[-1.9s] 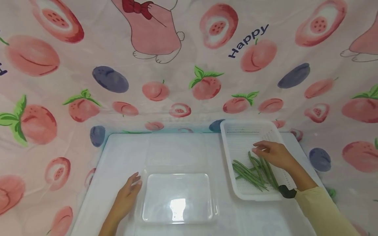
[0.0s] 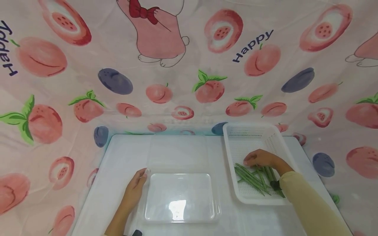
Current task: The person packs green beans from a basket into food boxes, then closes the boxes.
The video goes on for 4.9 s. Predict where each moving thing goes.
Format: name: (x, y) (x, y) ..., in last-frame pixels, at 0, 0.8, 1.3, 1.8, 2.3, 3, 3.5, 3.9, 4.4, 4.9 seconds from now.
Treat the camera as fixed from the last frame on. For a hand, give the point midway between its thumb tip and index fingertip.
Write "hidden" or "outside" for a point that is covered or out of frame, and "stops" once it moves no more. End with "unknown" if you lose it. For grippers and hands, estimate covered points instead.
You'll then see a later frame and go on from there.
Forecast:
green bean: hidden (252, 176) (252, 176) (251, 173) (255, 166) (255, 163) (249, 160) (240, 163) (225, 169) (210, 178)
right hand: (245, 163) (242, 168) (244, 170) (245, 167) (251, 153) (251, 149) (247, 149) (237, 151) (220, 159) (205, 169)

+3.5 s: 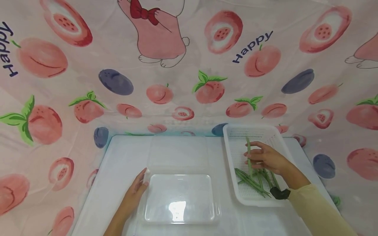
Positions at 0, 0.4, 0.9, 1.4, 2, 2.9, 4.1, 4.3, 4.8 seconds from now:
green bean: (249, 161) (241, 164) (225, 170) (210, 179) (199, 185) (197, 185) (193, 191) stops
right hand: (247, 150) (237, 152) (220, 160) (205, 169) (192, 175) (191, 176) (227, 157) (236, 153) (244, 158)

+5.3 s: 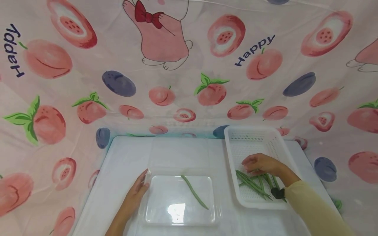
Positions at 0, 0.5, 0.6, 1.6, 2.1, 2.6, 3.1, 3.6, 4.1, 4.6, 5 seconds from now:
green bean: hidden hidden hidden (253, 185) (251, 181) (252, 175) (253, 171) (253, 170) (247, 169) (230, 174) (215, 176)
right hand: (244, 166) (243, 169) (243, 170) (242, 177) (242, 171) (245, 161) (247, 155) (248, 158) (242, 156) (223, 160) (208, 164)

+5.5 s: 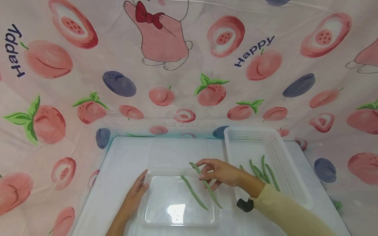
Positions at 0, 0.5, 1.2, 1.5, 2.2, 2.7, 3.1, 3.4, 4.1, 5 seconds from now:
green bean: (206, 184) (203, 187) (187, 207) stops
right hand: (198, 172) (195, 174) (195, 172) (198, 171) (230, 158) (246, 157) (248, 162) (248, 164) (246, 169) (243, 170)

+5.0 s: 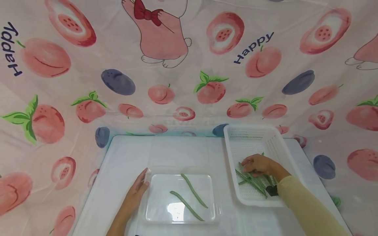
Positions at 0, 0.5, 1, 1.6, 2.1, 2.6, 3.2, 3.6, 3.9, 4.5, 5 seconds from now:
green bean: (250, 178) (250, 176) (251, 170) (240, 168) (228, 171) (216, 177) (207, 184) (205, 182) (205, 182) (203, 183) (193, 202)
right hand: (243, 168) (243, 161) (245, 154) (236, 156) (223, 160) (210, 165) (200, 171) (199, 170) (199, 170) (198, 172) (198, 173)

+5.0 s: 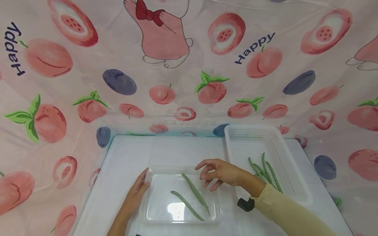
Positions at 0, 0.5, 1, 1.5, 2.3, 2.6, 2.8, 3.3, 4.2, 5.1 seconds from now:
green bean: (252, 183) (252, 183) (252, 183) (252, 183) (252, 183) (252, 183) (252, 183) (252, 183) (251, 180) (250, 170)
right hand: (199, 173) (206, 168) (227, 156) (243, 153) (245, 165) (245, 169) (244, 170) (241, 173) (241, 171) (244, 158)

